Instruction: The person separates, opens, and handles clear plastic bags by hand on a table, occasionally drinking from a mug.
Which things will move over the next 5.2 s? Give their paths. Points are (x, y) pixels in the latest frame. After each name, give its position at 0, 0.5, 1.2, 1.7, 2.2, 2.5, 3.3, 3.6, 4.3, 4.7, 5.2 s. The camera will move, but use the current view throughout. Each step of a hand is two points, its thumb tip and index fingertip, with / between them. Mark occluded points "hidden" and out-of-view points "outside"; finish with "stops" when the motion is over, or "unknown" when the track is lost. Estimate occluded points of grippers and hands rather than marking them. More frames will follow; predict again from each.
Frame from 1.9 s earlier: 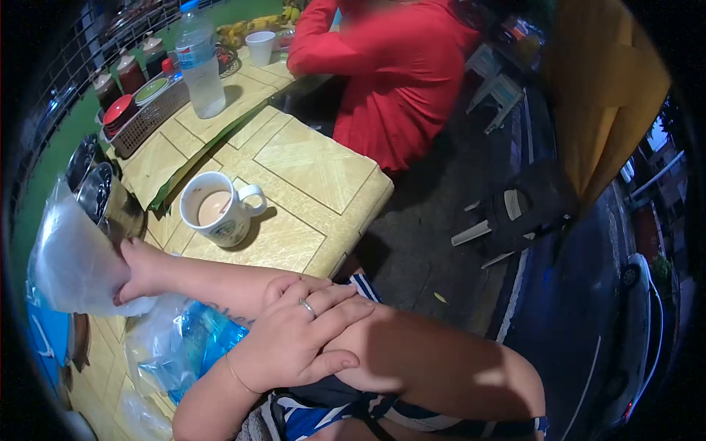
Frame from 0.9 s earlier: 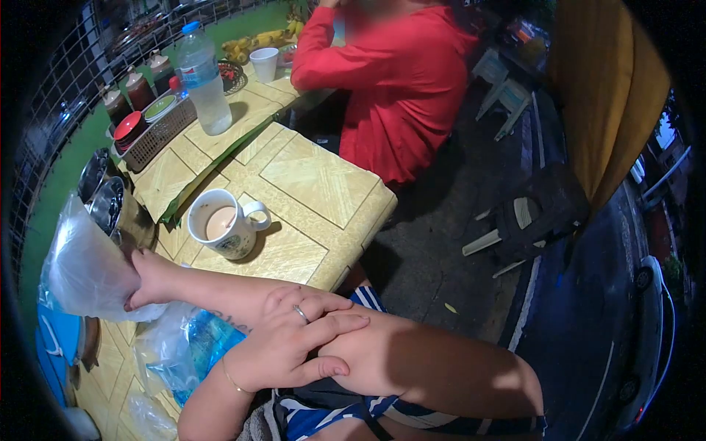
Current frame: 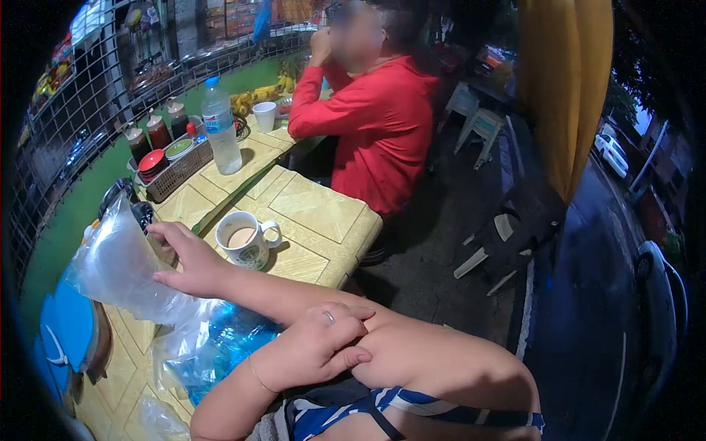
white Starbucks mug: (243, 240) (243, 240) (243, 244) (231, 269) (237, 341) (231, 340) (236, 320) (236, 298) (225, 235) stops
left hand: (367, 356)/(359, 338) (354, 351)/(356, 343) (338, 342)/(342, 338) (341, 341)/(344, 337) (345, 346)/(354, 340) (355, 352)/(366, 347) (346, 348)/(357, 345) (319, 316)/(331, 304) (341, 340)/(342, 339) (342, 338)/(346, 330) (277, 341)/(268, 334)
right hand: (157, 285)/(155, 232) (267, 217)/(271, 203) (253, 254)/(267, 249) (259, 283)/(272, 261) (293, 334)/(309, 301) (281, 335)/(322, 317) (294, 306)/(321, 299) (275, 291)/(294, 265) (237, 236)/(248, 232) (248, 233)/(258, 205) (238, 249)/(227, 233)

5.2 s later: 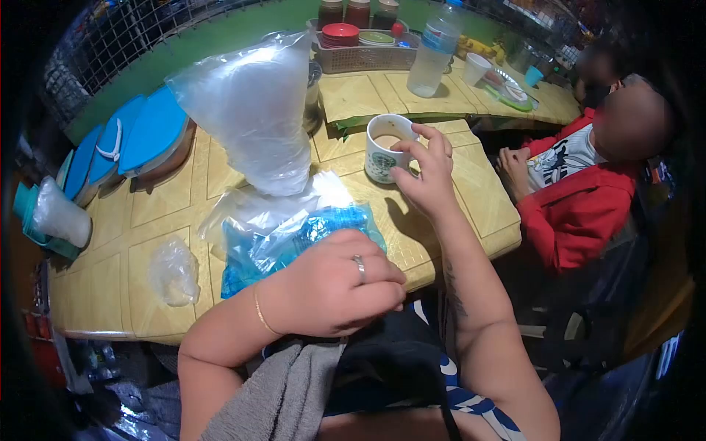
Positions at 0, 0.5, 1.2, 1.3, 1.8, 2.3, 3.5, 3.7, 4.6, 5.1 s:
clear plastic bag: hidden hidden hidden hidden hidden hidden (263, 169) (260, 161) (267, 156) (294, 157)
left hand: (393, 306)/(394, 296) (352, 251)/(356, 246) (217, 153)/(218, 154) (235, 156)/(224, 161) (298, 218)/(276, 178) (226, 159)/(211, 162) (227, 151)/(222, 148) (216, 147)/(218, 145) (193, 142)/(199, 144) (229, 149)/(203, 138)
right hand: (397, 173)/(398, 150) (404, 149)/(407, 142) (257, 250)/(246, 236) (264, 229)/(258, 222) (313, 179)/(310, 156) (320, 201)/(311, 190) (309, 169)/(311, 160) (326, 144)/(300, 136) (335, 139)/(323, 135) (330, 136)/(324, 140)

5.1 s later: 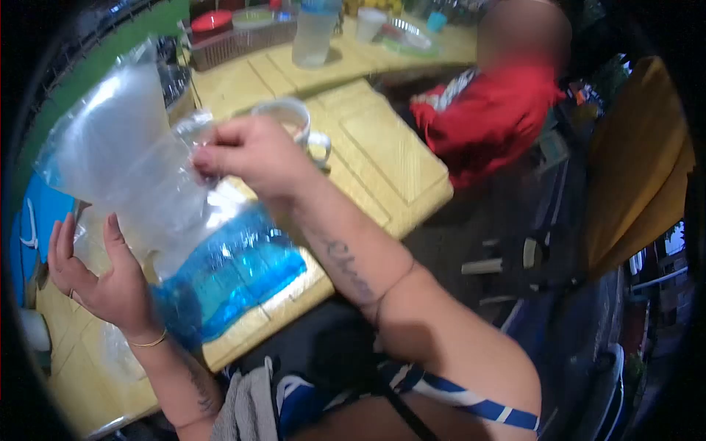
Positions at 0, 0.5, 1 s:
clear plastic bag: (165, 198) (149, 211) (153, 205)
left hand: (101, 218)/(74, 218) (173, 224)/(159, 237) (168, 264)/(121, 241)
right hand: (196, 158)/(193, 163) (173, 222)/(184, 217) (205, 129)/(197, 157)

